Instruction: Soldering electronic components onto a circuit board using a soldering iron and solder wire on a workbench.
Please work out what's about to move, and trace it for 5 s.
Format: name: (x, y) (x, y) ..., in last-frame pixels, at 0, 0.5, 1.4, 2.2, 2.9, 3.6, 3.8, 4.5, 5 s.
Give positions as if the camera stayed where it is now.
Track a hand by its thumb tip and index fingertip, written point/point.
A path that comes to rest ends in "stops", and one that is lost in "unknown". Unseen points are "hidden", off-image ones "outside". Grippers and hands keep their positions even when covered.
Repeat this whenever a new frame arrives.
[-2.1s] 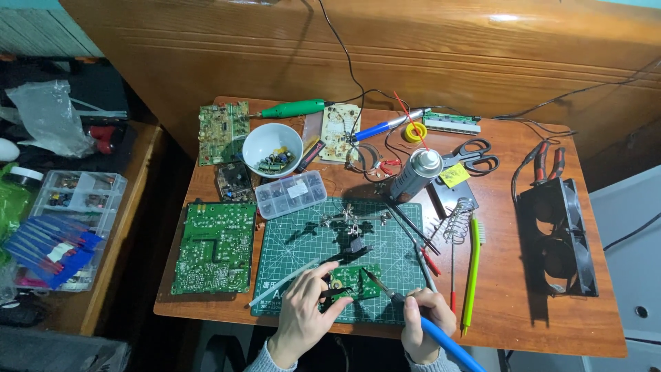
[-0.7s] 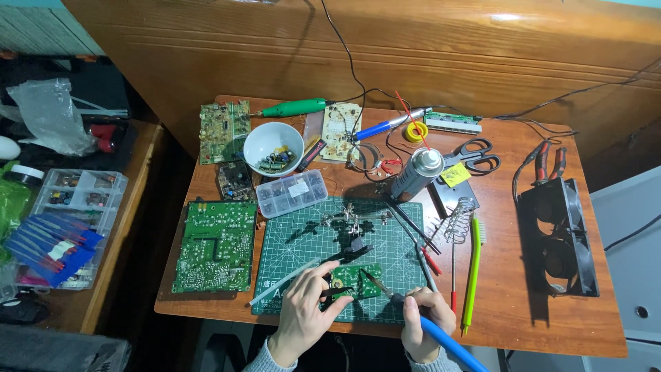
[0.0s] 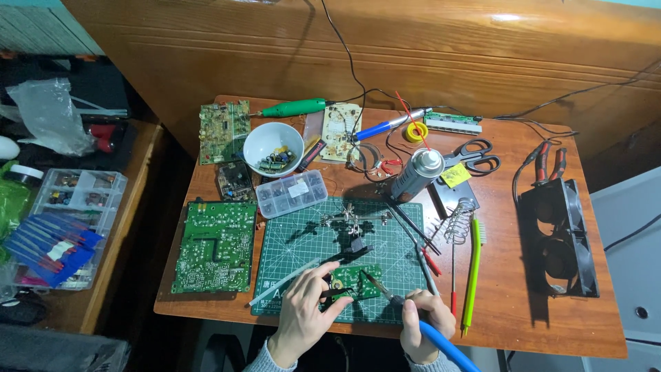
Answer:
blue-handled soldering iron: (422, 325) (423, 324) (421, 326) (430, 329) (453, 328) stops
black tweezers: (334, 292) (333, 292) (333, 292) (333, 289) (357, 298) (377, 285) stops
left hand: (350, 297)/(325, 299) (350, 298)/(325, 298) (350, 298)/(324, 297) (350, 296)/(325, 293) (355, 307)/(352, 297) (374, 294)/(371, 281) (371, 290)/(364, 281) (375, 290)/(375, 287) (375, 288)/(374, 287)
right hand: (408, 299)/(409, 312) (409, 297)/(408, 309) (407, 301)/(408, 312) (420, 303)/(419, 310) (447, 304)/(445, 309) stops

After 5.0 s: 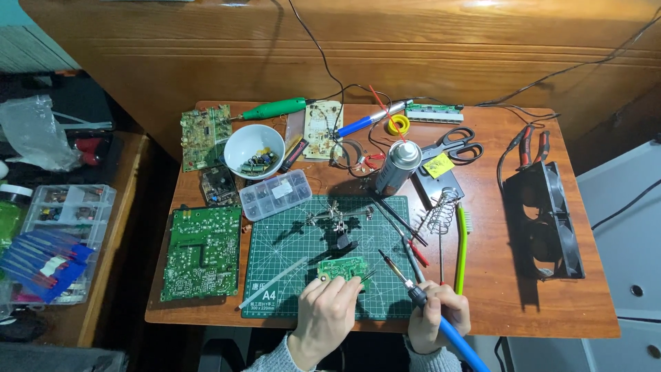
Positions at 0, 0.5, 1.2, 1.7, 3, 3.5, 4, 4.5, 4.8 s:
blue-handled soldering iron: (438, 318) (437, 318) (421, 315) (419, 315) (409, 318) stops
black tweezers: (362, 281) (362, 280) (324, 274) (322, 275) (322, 285) stops
left hand: (360, 283)/(359, 282) (359, 285)/(359, 282) (322, 278)/(322, 276) (319, 280)/(319, 276) (344, 295)/(326, 265) (345, 298)/(327, 263) (344, 297)/(321, 283) (343, 296)/(318, 289) (344, 295)/(317, 291)
right hand: (432, 297)/(430, 301) (430, 297)/(430, 301) (407, 291)/(406, 296) (407, 292)/(405, 296) (393, 292)/(394, 305) (389, 291)/(392, 303) stops

